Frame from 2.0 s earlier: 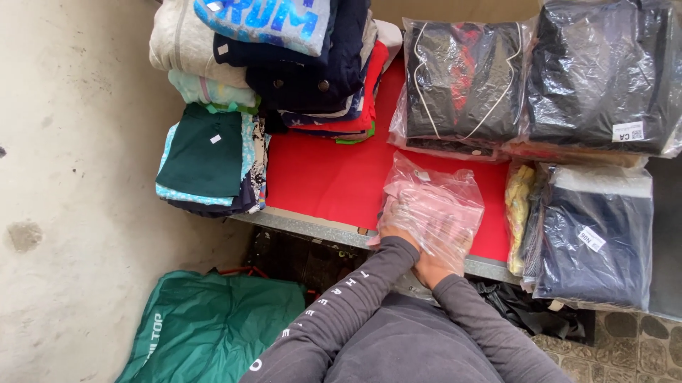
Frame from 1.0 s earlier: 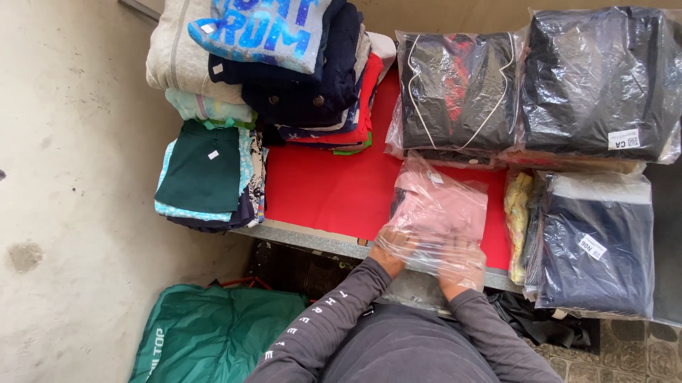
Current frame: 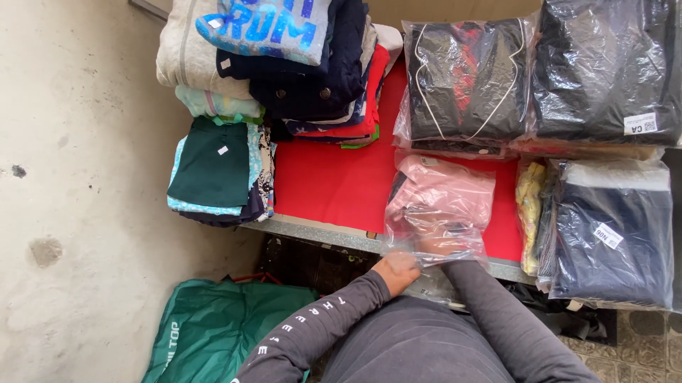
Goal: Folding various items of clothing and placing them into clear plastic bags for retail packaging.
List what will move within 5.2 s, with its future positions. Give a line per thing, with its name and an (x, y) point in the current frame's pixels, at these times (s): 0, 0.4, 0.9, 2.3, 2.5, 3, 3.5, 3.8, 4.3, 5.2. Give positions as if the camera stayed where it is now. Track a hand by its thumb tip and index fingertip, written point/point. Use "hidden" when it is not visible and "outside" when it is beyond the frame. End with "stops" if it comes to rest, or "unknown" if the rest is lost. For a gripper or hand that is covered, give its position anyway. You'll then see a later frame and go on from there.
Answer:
pink garment in clear plastic bag: (441, 202) (437, 205) (434, 210) stops
left hand: (418, 265)/(413, 273) (419, 285)/(416, 284) (426, 262)/(423, 252) (393, 236)/(375, 220) (396, 229)/(386, 214) (386, 230)/(380, 221) (395, 250)/(406, 230) (392, 227)/(395, 218) (387, 219)/(392, 213) (379, 187)/(387, 190)
right hand: (420, 246)/(413, 232) (431, 275)/(426, 256) (450, 225)/(454, 224) (474, 224)/(476, 216) (460, 235)/(484, 217) (482, 237)/(493, 225) (473, 275)/(470, 249) (494, 245)/(488, 247) (486, 225)/(483, 218) (503, 201)/(492, 203)

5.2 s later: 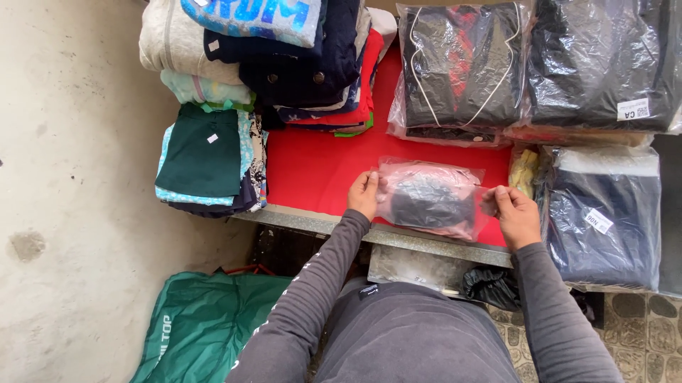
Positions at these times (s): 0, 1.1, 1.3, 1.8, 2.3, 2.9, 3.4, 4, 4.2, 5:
pink garment in clear plastic bag: (429, 199) (428, 190) (427, 190) (427, 195) (444, 198) (428, 189) (425, 195) (447, 199) (459, 204) (604, 197)
left hand: (375, 174)/(382, 177) (418, 187)/(416, 162) (411, 184)/(415, 162) (403, 186)/(415, 166) (409, 184)/(411, 167) (427, 213)/(421, 186) (406, 205)/(381, 183) (432, 218)/(431, 207) (411, 209)/(421, 198) (372, 206)/(372, 194)
right hand: (499, 186)/(488, 189) (438, 188)/(443, 169) (436, 188)/(441, 167) (456, 184)/(446, 168) (449, 206)/(468, 186) (430, 220)/(436, 194) (441, 215)/(460, 192) (433, 226)/(464, 203) (448, 221)/(484, 198) (529, 201)/(598, 177)

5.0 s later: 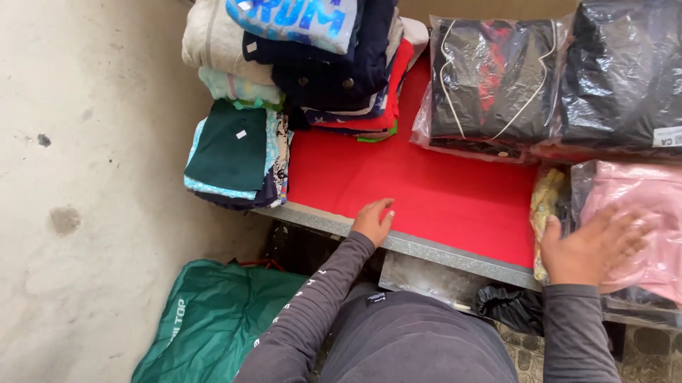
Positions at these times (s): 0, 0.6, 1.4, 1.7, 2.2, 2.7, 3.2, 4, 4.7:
dark green skirt: (228, 149) (228, 148) (432, 209) (431, 224) (426, 222) (424, 222) (428, 220) (426, 214) (425, 223)
small white sticker: (241, 134) (241, 134) (452, 210) (452, 212) (456, 218) (465, 217) (475, 217) hidden hidden
left hand: (391, 213)/(392, 200) (282, 158)/(279, 163) (433, 229)/(434, 209) (439, 228)/(425, 219) (447, 220)/(453, 200) (448, 234)/(451, 201) (450, 230)/(450, 196) (440, 221)/(438, 190) (421, 229)/(427, 210)
right hand: (554, 221)/(630, 203) (431, 256)/(435, 235) (458, 237)/(454, 230) (494, 230)/(490, 206) (456, 219)/(460, 209) (455, 219)/(459, 216) (479, 220)/(477, 220) (546, 295)/(552, 301) (466, 218)/(466, 185)

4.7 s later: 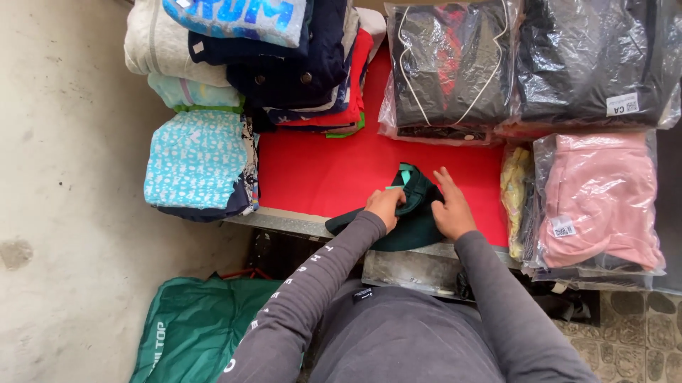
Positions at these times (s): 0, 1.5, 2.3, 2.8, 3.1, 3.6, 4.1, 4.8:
dark green skirt: (400, 213) (406, 195) (398, 183) (442, 194) (458, 193) (468, 191) stops
light blue patterned garment: (195, 160) (195, 160) (195, 160) (195, 160) (195, 160) (214, 152) (400, 195) (394, 203)
left hand: (397, 220)/(401, 200) (421, 279)/(424, 238) (375, 196)/(363, 179) (377, 202)/(380, 190) (337, 188)/(338, 183) (276, 167)/(268, 155) (404, 204)/(388, 180) (408, 205)/(403, 191)
right hand: (438, 203)/(435, 171) (450, 258)/(446, 238) (399, 211)/(393, 188) (424, 196)/(444, 178) (452, 189)/(481, 175) (405, 203)/(414, 190) (426, 189)/(420, 188) (425, 194)/(426, 188)

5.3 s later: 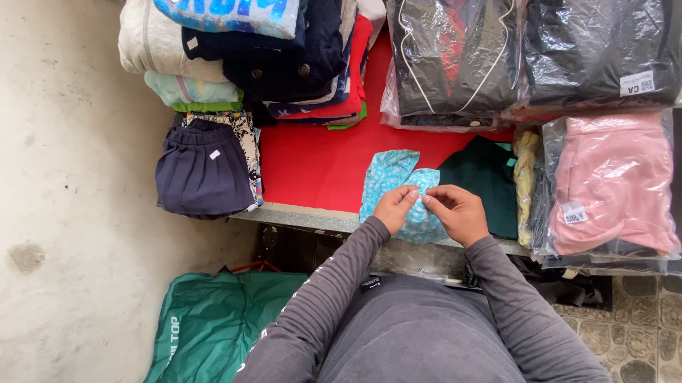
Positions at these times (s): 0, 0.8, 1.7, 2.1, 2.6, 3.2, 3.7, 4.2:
light blue patterned garment: (403, 196) (404, 196) (406, 200) (410, 190) (428, 195) (422, 183) (413, 164) (403, 185)
small white sticker: (422, 193) (464, 222) hidden hidden hidden hidden hidden hidden
left hand: (415, 190)/(422, 193) (393, 190)/(396, 192) (405, 216)/(413, 202) (417, 184)/(409, 166) (394, 198)/(393, 185) (331, 167)/(314, 157) (325, 149)/(291, 145) (319, 202)/(312, 176)
right hand: (427, 199)/(428, 193) (468, 225)/(467, 225) (486, 257)/(494, 259) (425, 227)/(422, 207) (489, 175)/(475, 177) (530, 177)/(525, 150) (478, 159)/(492, 143) (485, 191)/(491, 185)

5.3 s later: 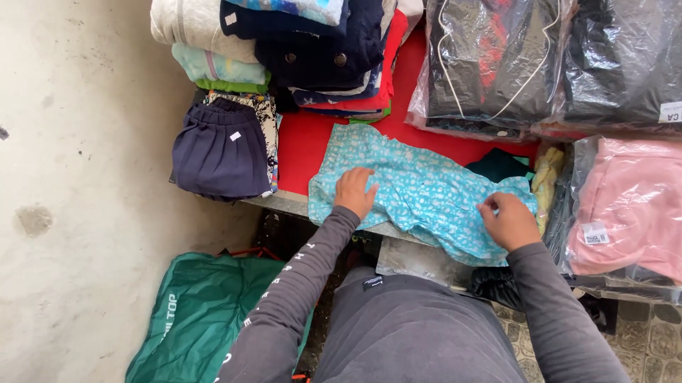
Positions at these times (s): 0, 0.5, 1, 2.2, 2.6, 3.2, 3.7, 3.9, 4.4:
left hand: (375, 185)/(373, 172) (393, 174)/(397, 165) (405, 194)/(406, 165) (404, 200)/(405, 166) (403, 201)/(405, 165) (402, 199)/(404, 165) (401, 200)/(404, 165) (402, 200)/(403, 165) (402, 200)/(401, 172)
right hand: (479, 209)/(486, 208) (426, 173)/(422, 169) (414, 179)/(413, 172) (413, 171)/(418, 171) (447, 178)/(444, 181) (409, 173)/(411, 174) (406, 179)/(408, 177) stops

